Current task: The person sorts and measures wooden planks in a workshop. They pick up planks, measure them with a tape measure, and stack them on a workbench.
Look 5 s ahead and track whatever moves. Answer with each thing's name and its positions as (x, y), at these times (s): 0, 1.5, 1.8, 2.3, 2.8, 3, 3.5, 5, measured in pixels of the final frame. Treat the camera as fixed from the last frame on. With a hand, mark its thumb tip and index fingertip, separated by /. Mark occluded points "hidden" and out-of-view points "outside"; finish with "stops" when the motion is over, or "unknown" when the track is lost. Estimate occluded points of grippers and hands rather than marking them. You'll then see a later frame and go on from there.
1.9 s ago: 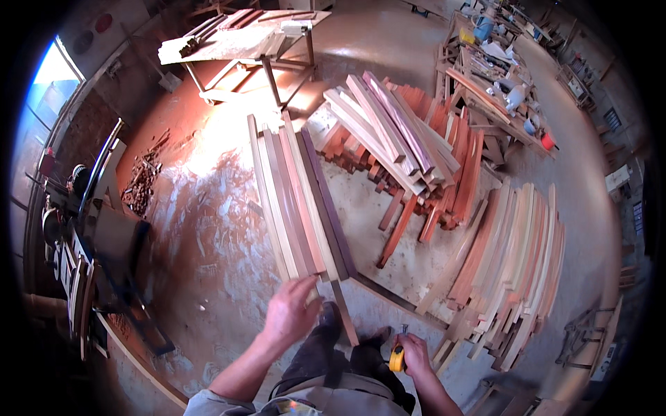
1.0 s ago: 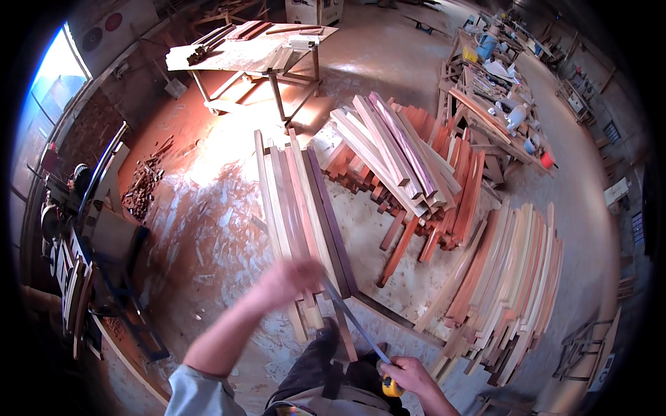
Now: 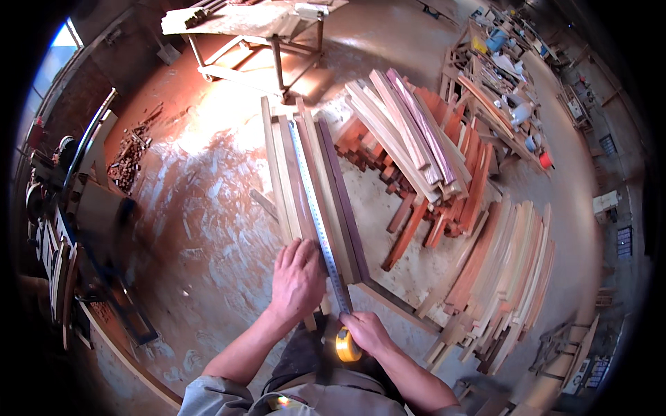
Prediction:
yellow tape measure: (348, 346) (378, 346) (377, 349) (396, 284) (434, 283) stops
left hand: (318, 275)/(317, 250) (327, 274)/(326, 240) (319, 268)/(320, 236) (307, 270)/(304, 233) (370, 310)/(378, 279) (434, 320)/(448, 291) (496, 313)/(505, 279) (494, 300)/(495, 267)
right hand: (343, 316)/(340, 325) (383, 321)/(375, 328) (383, 325)/(377, 331) (404, 263)/(410, 268) (418, 304)/(433, 291) (445, 334)/(455, 325) (474, 355)/(475, 348) (505, 306)/(510, 299)

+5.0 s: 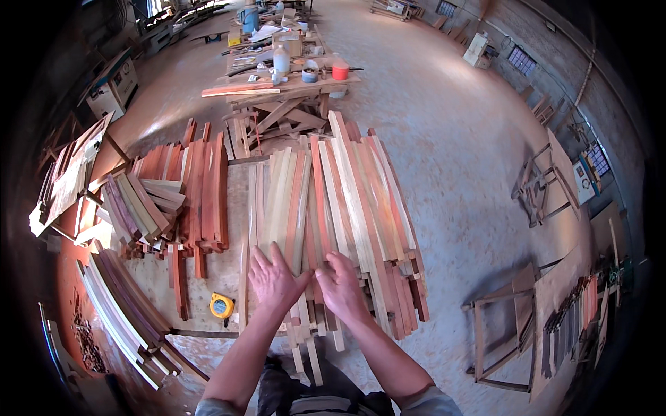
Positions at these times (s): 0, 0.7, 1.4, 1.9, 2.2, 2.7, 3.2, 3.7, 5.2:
bunch of pale wooden planks: (284, 213) (281, 220) (282, 234) (280, 234) (280, 234) (280, 234) hidden hidden hidden
reddish wooden plank: (319, 203) (315, 214) (307, 244) (306, 243) (306, 243) (306, 243) hidden hidden hidden
left hand: (306, 273)/(269, 245) (295, 288)/(265, 257) (301, 290)/(267, 262) (316, 271)/(271, 240) (309, 265)/(272, 237) (251, 312)/(242, 291) (359, 360)/(351, 368) (491, 392)/(485, 390) outside
right hand: (318, 271)/(329, 255) (319, 277)/(317, 275) (311, 302)/(310, 286) (334, 363)/(334, 356) (353, 378)/(355, 371) outside (393, 410)/(389, 409) outside outside

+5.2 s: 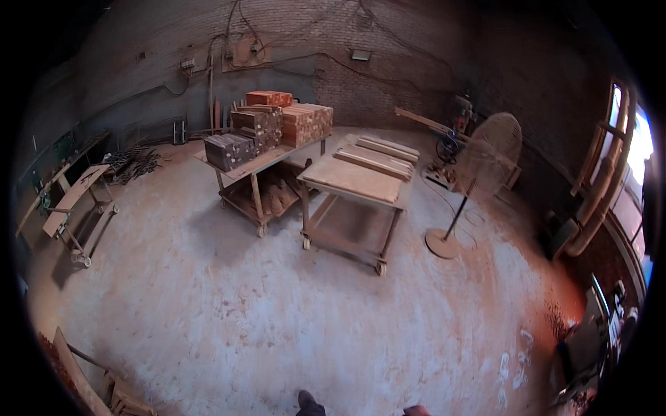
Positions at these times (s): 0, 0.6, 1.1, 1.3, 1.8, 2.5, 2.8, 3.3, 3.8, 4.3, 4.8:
left hand: outside (234, 311)/(232, 314) (244, 263)/(242, 270) (239, 229)/(238, 231) (260, 209)/(259, 214) (294, 193)/(294, 198) (288, 203)/(287, 207) (287, 192)/(286, 196) (305, 219)/(305, 222) (330, 262)/(334, 266) (399, 328)/(405, 330)
right hand: (401, 407)/(400, 410) (361, 289)/(359, 294) (305, 106)/(289, 110) (296, 90)/(280, 94) (315, 89)/(300, 93) (345, 216)/(341, 220) (324, 214)/(318, 221) (308, 237)/(303, 241) (266, 286)/(265, 286) (236, 321)/(237, 318) (238, 356)/(240, 353)

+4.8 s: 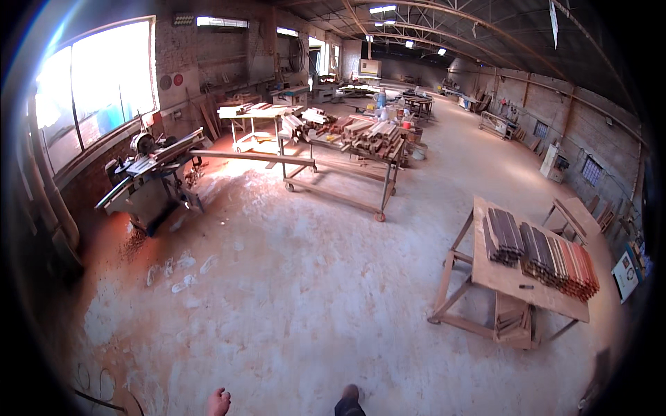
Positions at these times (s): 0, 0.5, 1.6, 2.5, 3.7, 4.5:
left hand: (234, 398)/(228, 393) (302, 372)/(294, 371) (347, 344)/(348, 355) (349, 329)/(347, 336) (365, 326)/(368, 332) (367, 329)/(368, 336)
right hand: outside (417, 335)/(413, 340) (396, 247)/(399, 248) (342, 242)/(345, 246) (337, 246)/(341, 249) (334, 247)/(339, 250)

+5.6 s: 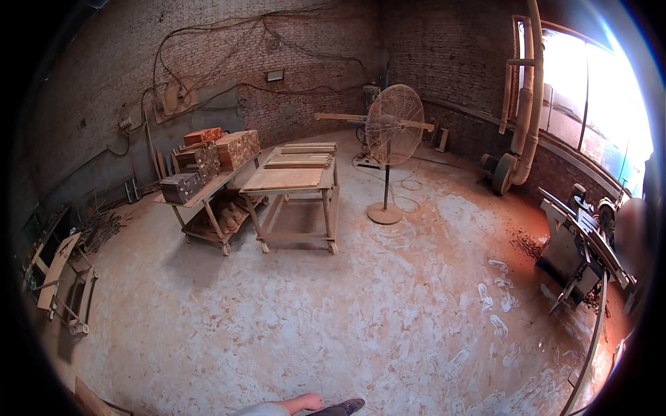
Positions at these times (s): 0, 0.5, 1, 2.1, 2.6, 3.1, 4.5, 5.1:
left hand: (324, 407)/(320, 403) (322, 407)/(318, 405) (322, 409)/(319, 405) (321, 405)/(317, 403) (319, 402)/(315, 402) (312, 403)/(310, 402) (321, 394)/(318, 392) (364, 371)/(364, 369)

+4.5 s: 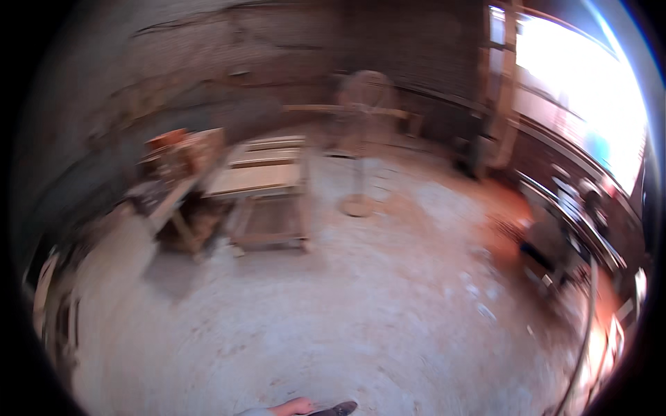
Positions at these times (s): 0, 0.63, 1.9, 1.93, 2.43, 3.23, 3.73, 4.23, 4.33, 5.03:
left hand: (310, 409)/(307, 406) (349, 381)/(349, 378) (522, 376)/(520, 371) (530, 373)/(529, 367) (576, 398)/(576, 391) unknown

